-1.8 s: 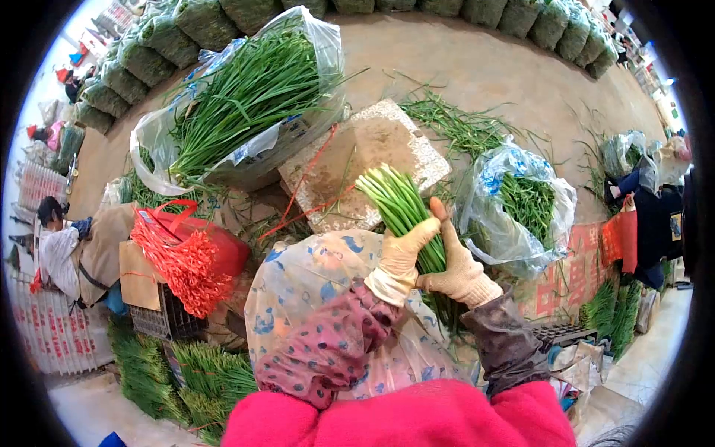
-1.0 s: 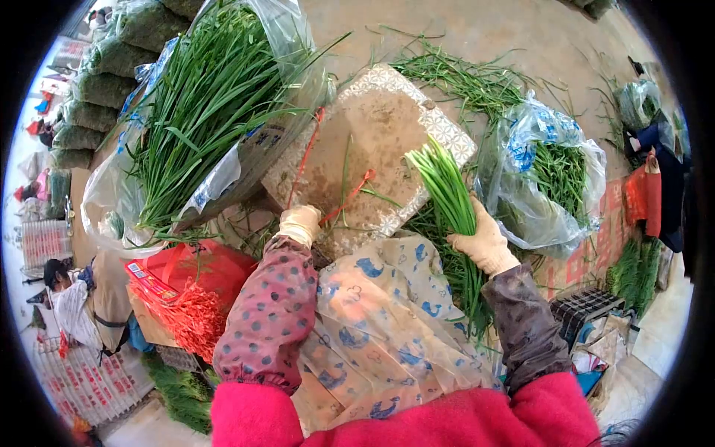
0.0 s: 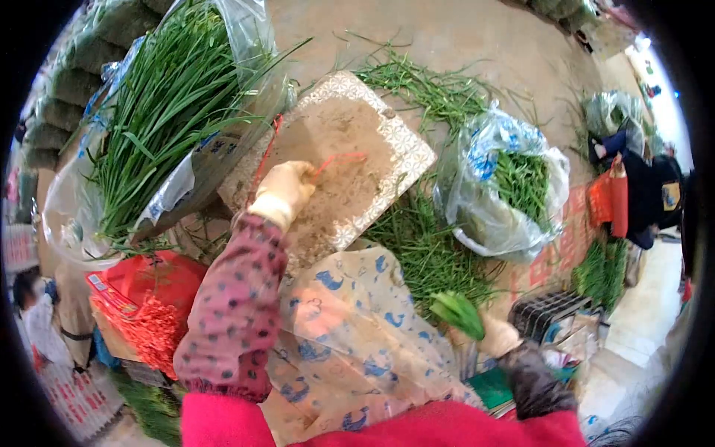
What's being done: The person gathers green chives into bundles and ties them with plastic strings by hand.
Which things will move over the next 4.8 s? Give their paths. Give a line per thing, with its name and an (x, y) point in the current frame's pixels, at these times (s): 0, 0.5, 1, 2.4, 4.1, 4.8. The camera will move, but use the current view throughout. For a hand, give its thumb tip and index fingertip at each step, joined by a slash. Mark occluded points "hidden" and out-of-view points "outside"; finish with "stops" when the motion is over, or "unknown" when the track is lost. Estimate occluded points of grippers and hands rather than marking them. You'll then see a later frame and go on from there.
bunch of green chives: (464, 316) (413, 197) (355, 141) hidden (406, 178) (406, 178)
red plastic string: (324, 168) (321, 176) (308, 211) stops
left hand: (310, 189)/(310, 173) (322, 252)/(313, 230) (304, 218)/(294, 197) (134, 260)/(131, 253) (149, 173)/(148, 161) (179, 261)/(186, 200)
right hand: (472, 336)/(480, 312) (438, 240)/(435, 182) (359, 188)/(356, 130) (102, 234)/(103, 216) (67, 211)/(54, 198) unknown

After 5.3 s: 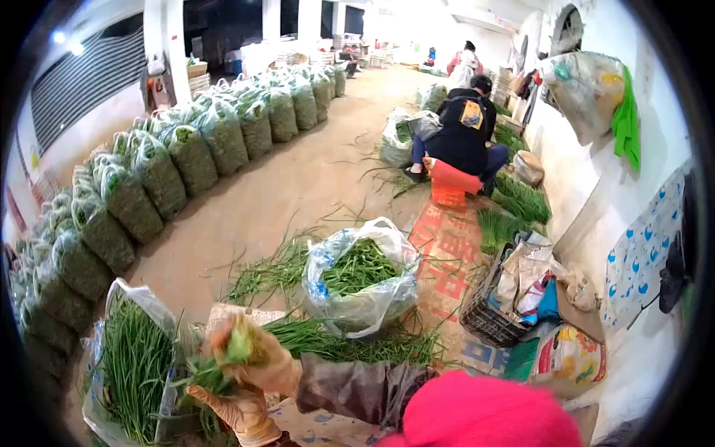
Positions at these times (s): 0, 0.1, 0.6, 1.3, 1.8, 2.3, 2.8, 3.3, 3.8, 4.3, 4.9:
bunch of green chives: (223, 363) (239, 380) (193, 339) (189, 397) (204, 357) (274, 406) (288, 408) (313, 417) (297, 423) (314, 430) (319, 431)
left hand: (187, 383)/(209, 342) (216, 378)/(227, 359) (258, 363)/(233, 351) (210, 406)/(217, 392) (261, 405)/(261, 395) (267, 400)/(288, 388) (306, 436)/(307, 421) outside/(327, 436) outside/(312, 440) outside outside
right hand: (224, 369)/(217, 340) (261, 398)/(246, 379) (255, 376)/(223, 328) (218, 398)/(187, 364) (217, 373)/(207, 363) (317, 439)/(293, 441) (313, 342)/(280, 360) (324, 318)/(316, 320) (318, 395)/(311, 382) (366, 355)/(363, 342) (342, 356)/(338, 361)

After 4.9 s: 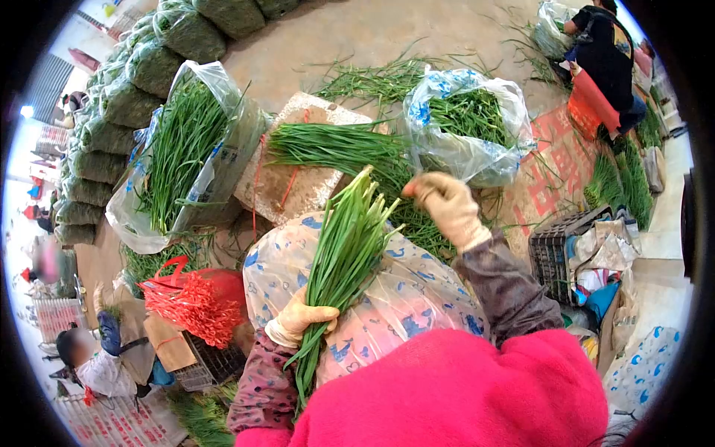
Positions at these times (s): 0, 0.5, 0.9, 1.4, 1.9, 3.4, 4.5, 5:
bunch of green chives: (341, 266) (331, 257) (342, 240) (333, 252) (325, 253) (331, 262) stops
left hand: (338, 313)/(343, 293) (331, 305)/(319, 262) (317, 296)/(314, 253) (307, 301)/(312, 259) (309, 300)/(308, 259) (307, 319)/(314, 279) (316, 313)/(303, 280) (325, 312)/(306, 268)
right hand: (417, 188)/(409, 192) (359, 225)/(366, 195) (380, 217)/(374, 214) (405, 230)/(399, 207) (367, 227)/(353, 221) (392, 204)/(391, 193) (361, 213)/(328, 185) (335, 197)/(333, 197)

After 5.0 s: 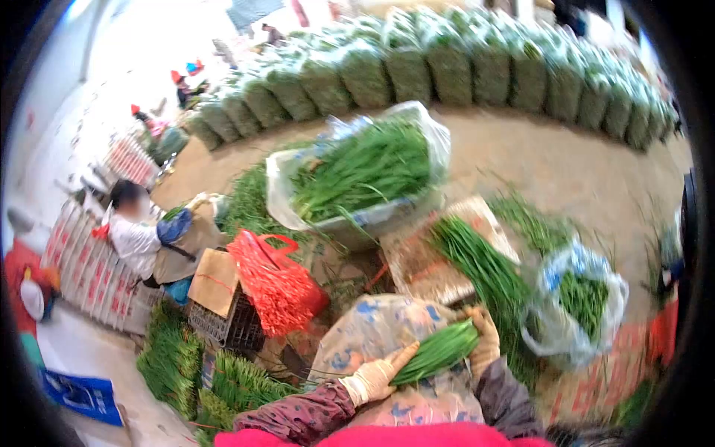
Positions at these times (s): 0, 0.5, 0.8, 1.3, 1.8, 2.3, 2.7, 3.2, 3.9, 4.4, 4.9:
bunch of green chives: (436, 350) (572, 275) (462, 349) (417, 322) (480, 257) (453, 231) (443, 234) (330, 204) stops
left hand: (395, 383)/(412, 343) (395, 364)/(400, 318) (484, 361)/(463, 275) (410, 328)/(406, 291) (446, 329)/(434, 289) (442, 310)/(454, 284) (415, 275)/(412, 257) (331, 230)/(313, 243) (309, 221)/(303, 227) (307, 217)/(287, 217) (339, 215)/(320, 203)
right hand: (475, 311)/(472, 310) (610, 219)/(610, 212) (463, 286)/(459, 275) (406, 336)/(422, 285) (481, 292)/(489, 263) (451, 259)/(467, 223) (461, 259)/(473, 219) (371, 203)/(358, 178) (310, 197)/(305, 190) (306, 204)/(305, 194) (298, 167)/(299, 160)

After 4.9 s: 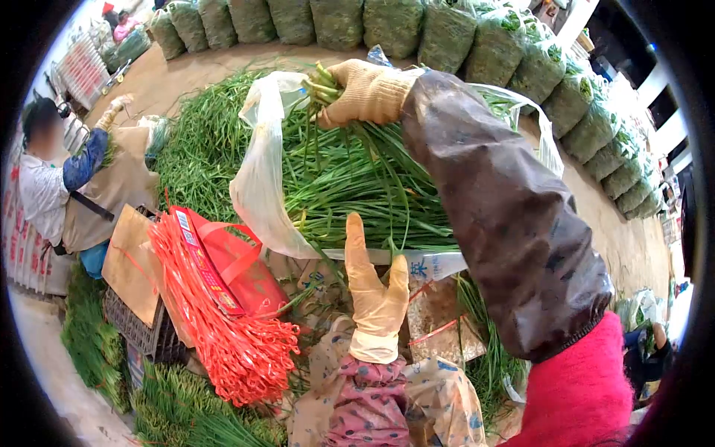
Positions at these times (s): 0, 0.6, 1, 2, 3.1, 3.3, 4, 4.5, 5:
bunch of green chives: (374, 132) (387, 124) (331, 149) (430, 154) (515, 386) (573, 381) (518, 336) (512, 368) outside
left hand: (395, 259)/(357, 222) (410, 260)/(374, 225) (412, 259)/(380, 225) (416, 262)/(394, 219) (527, 399)/(535, 380) (557, 427)/(562, 408) (501, 339)/(503, 323) (501, 428)/(494, 396) (494, 444)/(506, 433)
right hand: (322, 121)/(323, 105) (316, 173)/(311, 158) (323, 161)/(308, 144) (428, 149)/(388, 131) outside/(542, 437) (551, 430)/(572, 380) (514, 379)/(522, 344) (511, 383)/(521, 368) outside

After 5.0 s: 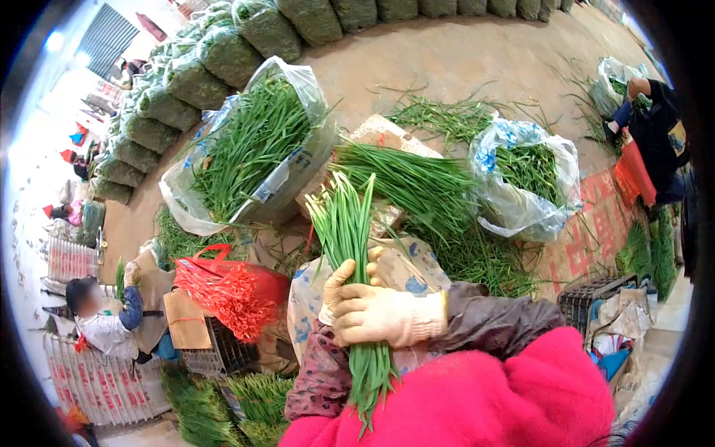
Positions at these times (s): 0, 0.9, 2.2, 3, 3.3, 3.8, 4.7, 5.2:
bunch of green chives: (355, 274) (393, 306) (405, 297) (402, 304) (393, 311) (396, 311) (403, 309) (402, 311)
left hand: (346, 262)/(372, 252) (384, 348)/(399, 323) (380, 333)/(399, 296) (374, 332)/(409, 298) (367, 334)/(399, 304) (372, 326)/(407, 306) (379, 333)/(412, 309) (377, 333)/(410, 310)
right hand: (370, 344)/(345, 338) (441, 201)/(425, 207) (507, 259)/(517, 238) (447, 264)/(444, 258) (509, 249)/(510, 248) (410, 273)/(419, 271) (435, 283)/(448, 287) (476, 257)/(475, 250)

